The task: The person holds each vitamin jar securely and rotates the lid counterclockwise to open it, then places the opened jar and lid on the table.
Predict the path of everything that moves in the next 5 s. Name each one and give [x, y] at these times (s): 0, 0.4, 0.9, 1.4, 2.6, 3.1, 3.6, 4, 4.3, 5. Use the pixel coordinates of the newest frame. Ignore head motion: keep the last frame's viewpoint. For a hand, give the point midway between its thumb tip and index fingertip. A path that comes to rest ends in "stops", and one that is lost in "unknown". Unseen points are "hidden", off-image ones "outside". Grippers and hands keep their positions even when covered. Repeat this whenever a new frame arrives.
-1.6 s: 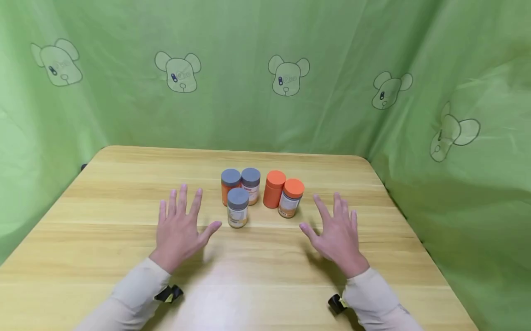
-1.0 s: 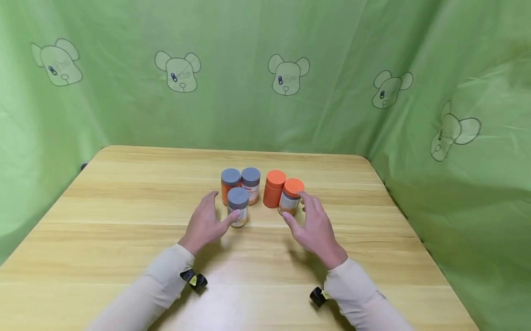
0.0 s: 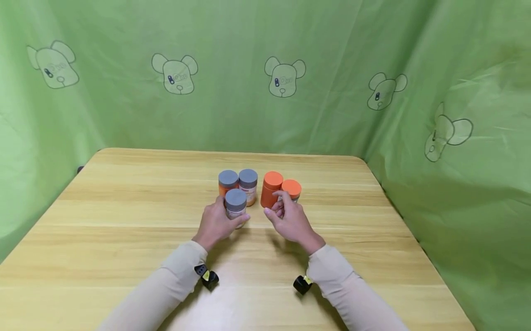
gray vitamin jar with white label: [236, 214] [236, 214] [242, 217] [253, 220] [257, 223] stops
gray lid with orange interior: [236, 198] [236, 199] [247, 203] [262, 210] [270, 216] stops
left hand: [253, 207] [254, 206] [261, 213] [271, 218] [273, 222] stops

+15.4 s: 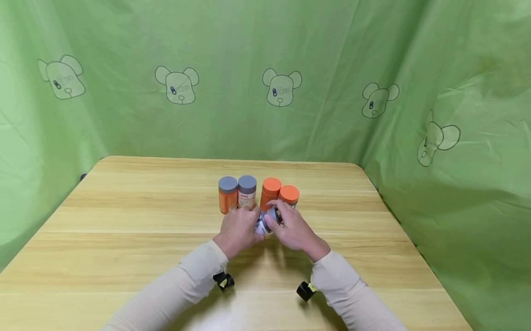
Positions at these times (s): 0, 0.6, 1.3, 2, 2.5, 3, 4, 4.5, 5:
gray vitamin jar with white label: [260, 226] [259, 226] [259, 226] [249, 221] [231, 219] [218, 213] [209, 214] stops
gray lid with orange interior: [272, 217] [271, 217] [275, 216] [282, 217] [291, 225] [301, 221] [309, 220] [309, 220] hidden
left hand: [275, 224] [274, 224] [274, 224] [260, 222] [245, 219] [233, 216] [224, 209] [226, 203] [250, 199]
right hand: [278, 210] [278, 212] [279, 211] [287, 215] [299, 224] [313, 225] [321, 224] [321, 218] [310, 194]

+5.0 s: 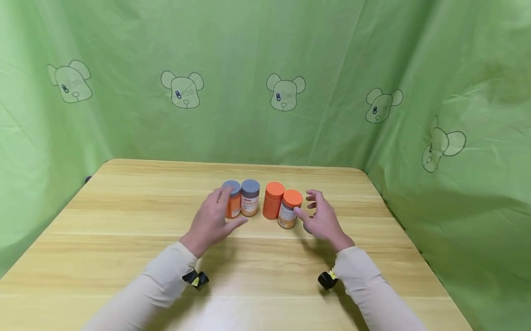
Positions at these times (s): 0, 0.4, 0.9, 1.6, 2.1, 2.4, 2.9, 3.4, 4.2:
vitamin jar with white and yellow label: [288, 215] [287, 216] [282, 224] [266, 226] stops
orange jar lid: [292, 199] [292, 199] [288, 206] [275, 214] [277, 217] stops
left hand: [254, 203] [264, 216] [268, 214] [282, 225] stops
right hand: [313, 199] [303, 197] [295, 203] [280, 209] [282, 213] stops

